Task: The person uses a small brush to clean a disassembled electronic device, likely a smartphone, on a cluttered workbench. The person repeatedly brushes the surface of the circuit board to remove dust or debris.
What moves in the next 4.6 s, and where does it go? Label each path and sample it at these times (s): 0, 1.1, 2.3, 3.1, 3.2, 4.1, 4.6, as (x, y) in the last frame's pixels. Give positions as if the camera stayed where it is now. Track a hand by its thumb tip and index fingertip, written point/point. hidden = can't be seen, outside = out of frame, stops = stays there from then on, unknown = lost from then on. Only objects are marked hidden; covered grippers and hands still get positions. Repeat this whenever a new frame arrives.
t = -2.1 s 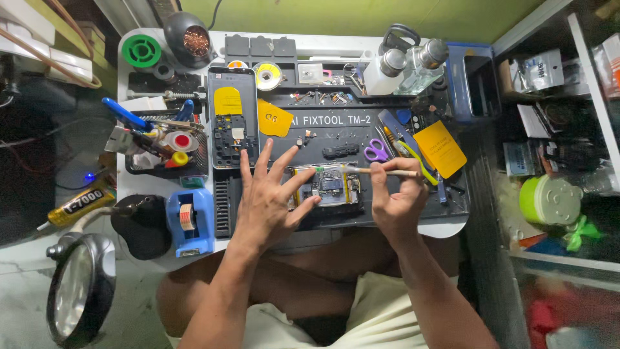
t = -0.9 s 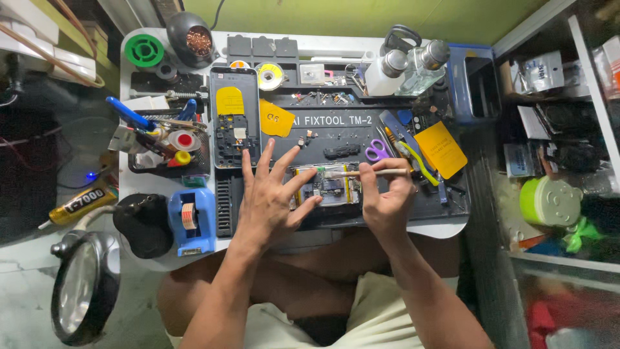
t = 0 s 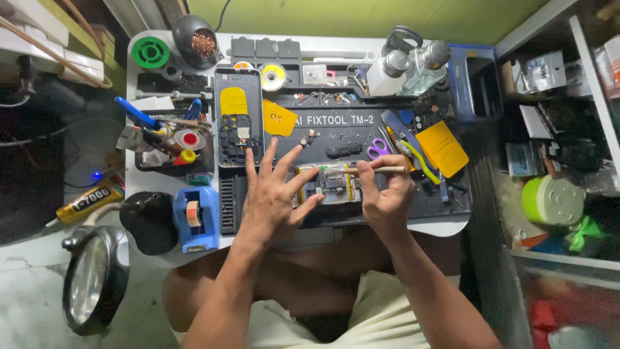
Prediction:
small wooden-handled brush: (365, 171) (364, 172) (356, 173) (352, 187) (350, 191) (354, 191) (356, 183)
right hand: (362, 162)/(373, 167) (363, 164)/(371, 168) (355, 167)/(364, 170) (345, 189)/(352, 188) (345, 196)/(351, 197) (349, 191)/(354, 193) (354, 183)/(367, 176)

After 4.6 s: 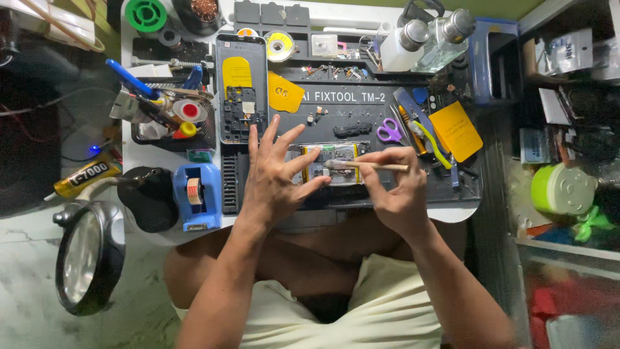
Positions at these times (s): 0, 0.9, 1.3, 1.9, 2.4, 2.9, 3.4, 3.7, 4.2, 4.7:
small wooden-handled brush: (366, 166) (373, 160) (376, 156) (368, 161) (371, 157) (362, 169) (359, 164) (361, 156) (363, 157) (370, 160)
right hand: (365, 165)/(379, 159) (368, 160)/(386, 151) (374, 156)/(390, 151) (366, 162)/(381, 157) (368, 157)/(383, 154) (356, 169)/(370, 166) (355, 163)/(368, 163) (359, 155)/(370, 155) (358, 155)/(372, 157) (366, 161)/(385, 152)

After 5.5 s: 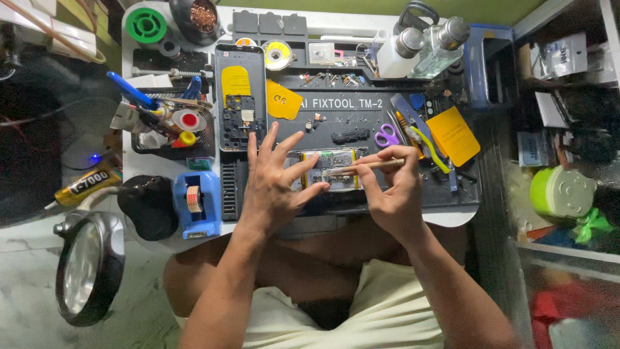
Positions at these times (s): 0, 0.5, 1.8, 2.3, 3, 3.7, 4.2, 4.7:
small wooden-handled brush: (364, 167) (364, 166) (381, 154) (385, 158) (390, 158) (381, 153) (381, 153) (376, 156)
right hand: (363, 165)/(382, 157) (360, 165)/(379, 157) (380, 153)/(398, 149) (383, 157)/(399, 154) (388, 156)/(406, 152) (378, 152)/(393, 149) (377, 152)/(394, 150) (370, 154)/(387, 152)

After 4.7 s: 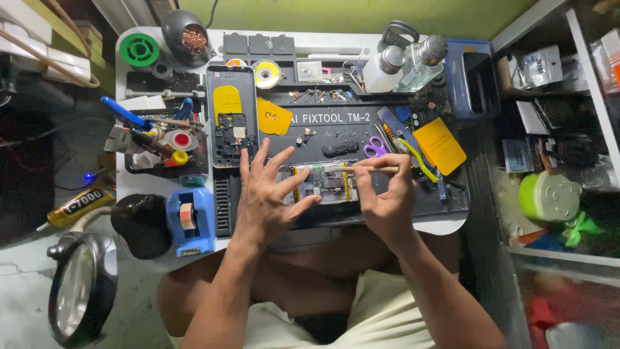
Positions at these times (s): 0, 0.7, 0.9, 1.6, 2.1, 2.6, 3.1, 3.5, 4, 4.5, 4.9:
small wooden-handled brush: (363, 170) (360, 173) (364, 170) (381, 167) (380, 168) (386, 165) (388, 164) (381, 164) (366, 167) (361, 178) (360, 178)
right hand: (358, 168)/(373, 166) (355, 171)/(370, 168) (363, 168)/(378, 164) (379, 163)/(395, 161) (378, 164)/(393, 163) (382, 163)/(400, 160) (386, 160)/(402, 160) (377, 163)/(392, 162) (365, 165)/(380, 164) (357, 178)/(372, 176) (358, 179)/(370, 178)

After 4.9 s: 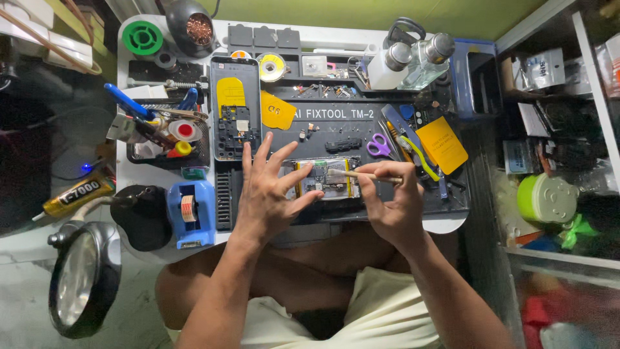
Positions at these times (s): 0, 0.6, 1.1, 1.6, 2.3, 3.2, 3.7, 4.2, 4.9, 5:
small wooden-handled brush: (364, 175) (364, 182) (369, 185) (380, 182) (383, 182) (373, 173) (366, 175) stops
right hand: (363, 177)/(375, 176) (361, 184)/(376, 181) (363, 184)/(382, 183) (377, 180)/(394, 179) (378, 179)/(396, 179) (371, 172)/(386, 172) (363, 176)/(379, 174) stops

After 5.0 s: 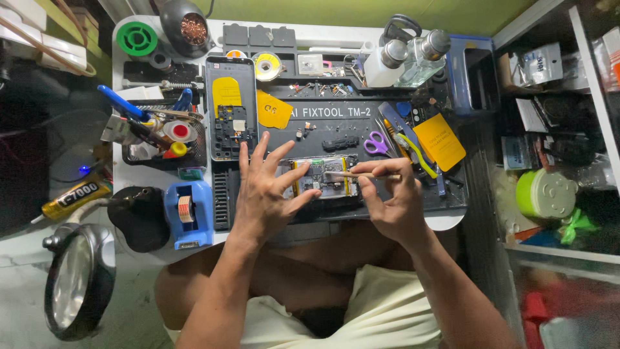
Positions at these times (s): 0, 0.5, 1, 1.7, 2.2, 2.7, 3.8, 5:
right hand: (360, 176)/(374, 175) (362, 175)/(380, 175) (360, 179)/(375, 177) (357, 183)/(371, 182) (355, 186)/(367, 186) (357, 183)/(372, 184) (359, 182)/(372, 179) (363, 170)/(380, 168)

